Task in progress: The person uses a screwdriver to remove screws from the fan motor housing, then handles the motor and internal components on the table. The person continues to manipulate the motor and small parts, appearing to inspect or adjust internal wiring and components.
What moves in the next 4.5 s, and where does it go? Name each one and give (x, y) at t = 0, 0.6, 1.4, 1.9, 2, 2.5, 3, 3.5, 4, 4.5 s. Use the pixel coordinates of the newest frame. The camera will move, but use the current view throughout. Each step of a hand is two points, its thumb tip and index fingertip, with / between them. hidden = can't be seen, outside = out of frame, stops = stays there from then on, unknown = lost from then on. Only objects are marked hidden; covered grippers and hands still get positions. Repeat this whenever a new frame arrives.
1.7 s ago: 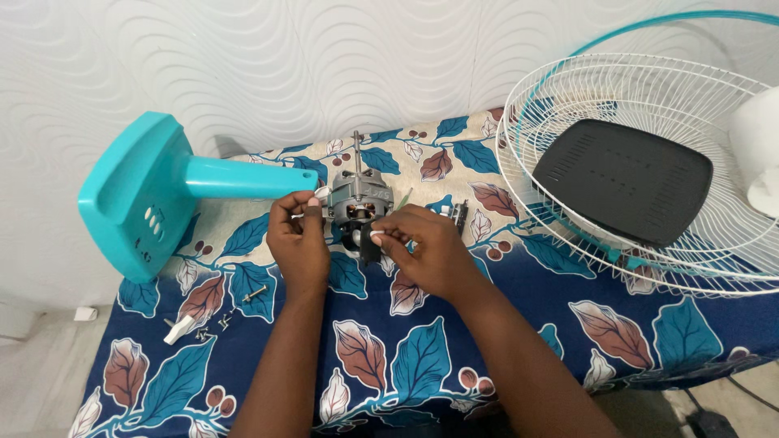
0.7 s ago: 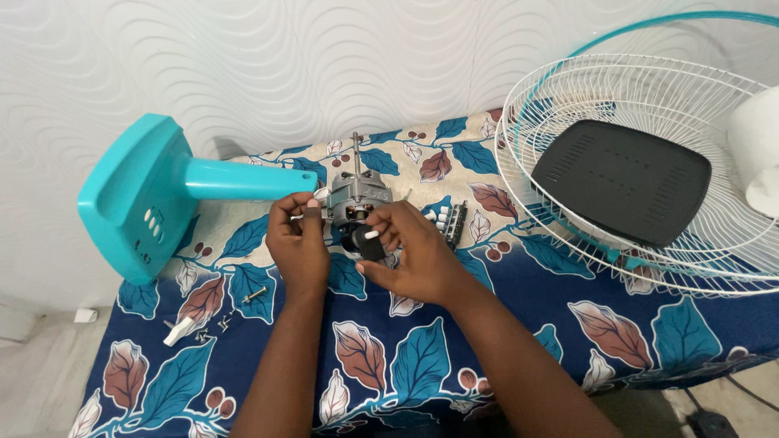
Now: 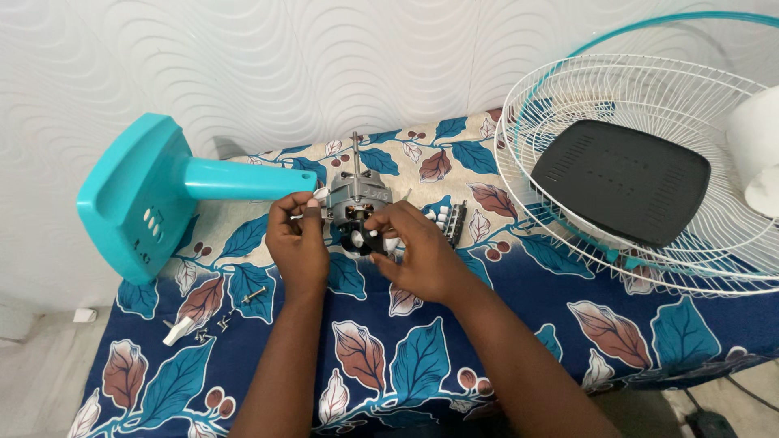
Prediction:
left hand: (314, 202)/(310, 198) (316, 203)/(312, 199) (321, 204)/(318, 202) (369, 251)/(353, 217) (369, 250)/(351, 216) (365, 247)/(353, 216) (367, 250)/(350, 218) (368, 254)/(350, 217) (243, 306)/(227, 293) (221, 314)/(212, 314)
right hand: (375, 259)/(368, 222) (372, 247)/(363, 231) (375, 242)/(376, 219) (390, 229)/(391, 211) (393, 235)/(390, 218) (378, 258)/(378, 234) (378, 262)/(379, 242) (376, 259)/(374, 230) stops

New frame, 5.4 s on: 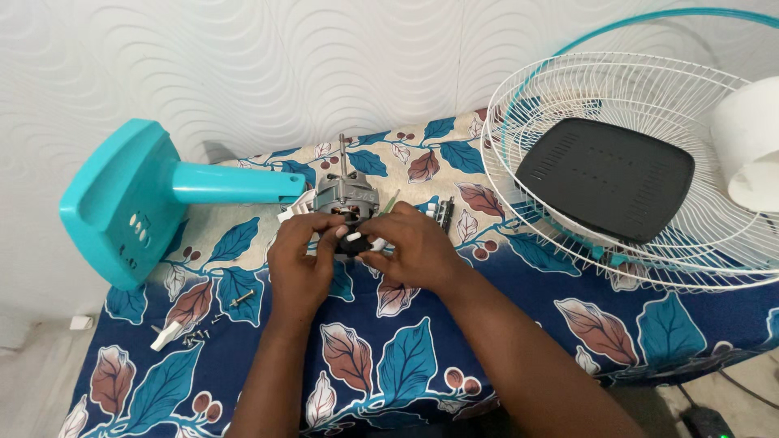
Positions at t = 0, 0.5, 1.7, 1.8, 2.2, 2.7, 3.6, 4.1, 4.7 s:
right hand: (365, 261)/(363, 231) (354, 256)/(351, 230) (350, 236)/(353, 229) (348, 237)/(351, 228) (346, 235)/(350, 222) (350, 235)/(353, 222) (358, 227)/(356, 211) (350, 232)/(347, 220) (345, 234)/(345, 224)

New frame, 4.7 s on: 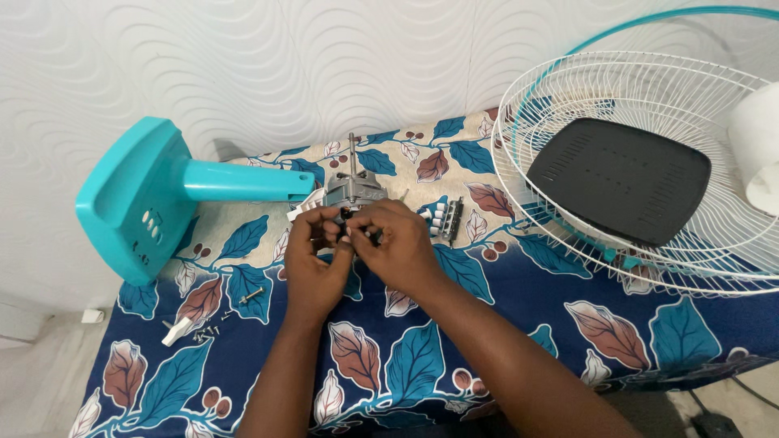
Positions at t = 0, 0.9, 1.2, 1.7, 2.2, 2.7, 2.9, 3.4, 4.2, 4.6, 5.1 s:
green-handled screwdriver: (403, 196) (403, 196) (403, 196) (403, 196) (403, 196) (403, 196) (403, 196) (403, 196) (403, 196) (403, 196) (385, 222)
left hand: (349, 239)/(335, 213) (348, 239)/(335, 214) (347, 239)/(335, 213) (348, 241)/(335, 215) (348, 238)/(337, 217) (348, 238)/(337, 217) (348, 239)/(338, 216) (368, 255)/(349, 213) (367, 250)/(344, 214) (367, 246)/(351, 219) (367, 245)/(350, 216)
right hand: (353, 232)/(353, 223) (354, 233)/(355, 223) (354, 232)/(354, 220) (356, 234)/(357, 225) (353, 233)/(353, 224) (358, 227)/(363, 220) (357, 229)/(362, 221) (355, 234)/(357, 221) (363, 240)/(353, 225) (412, 199)/(406, 186) (395, 238)/(393, 217)

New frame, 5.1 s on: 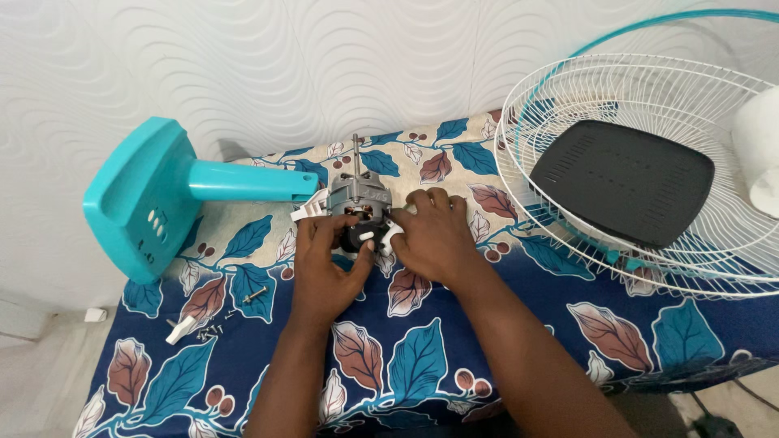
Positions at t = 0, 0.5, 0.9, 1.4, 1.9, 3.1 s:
green-handled screwdriver: (389, 223) (385, 237) (385, 247) (388, 226) (394, 201) (392, 208)
white cylindrical capacitor: (391, 238) (390, 253) (396, 264) stops
right hand: (398, 239)/(396, 218) (395, 237)/(400, 220) (393, 247)/(397, 233) (388, 234)/(391, 220) (390, 206)/(395, 191) (385, 213)/(392, 199)

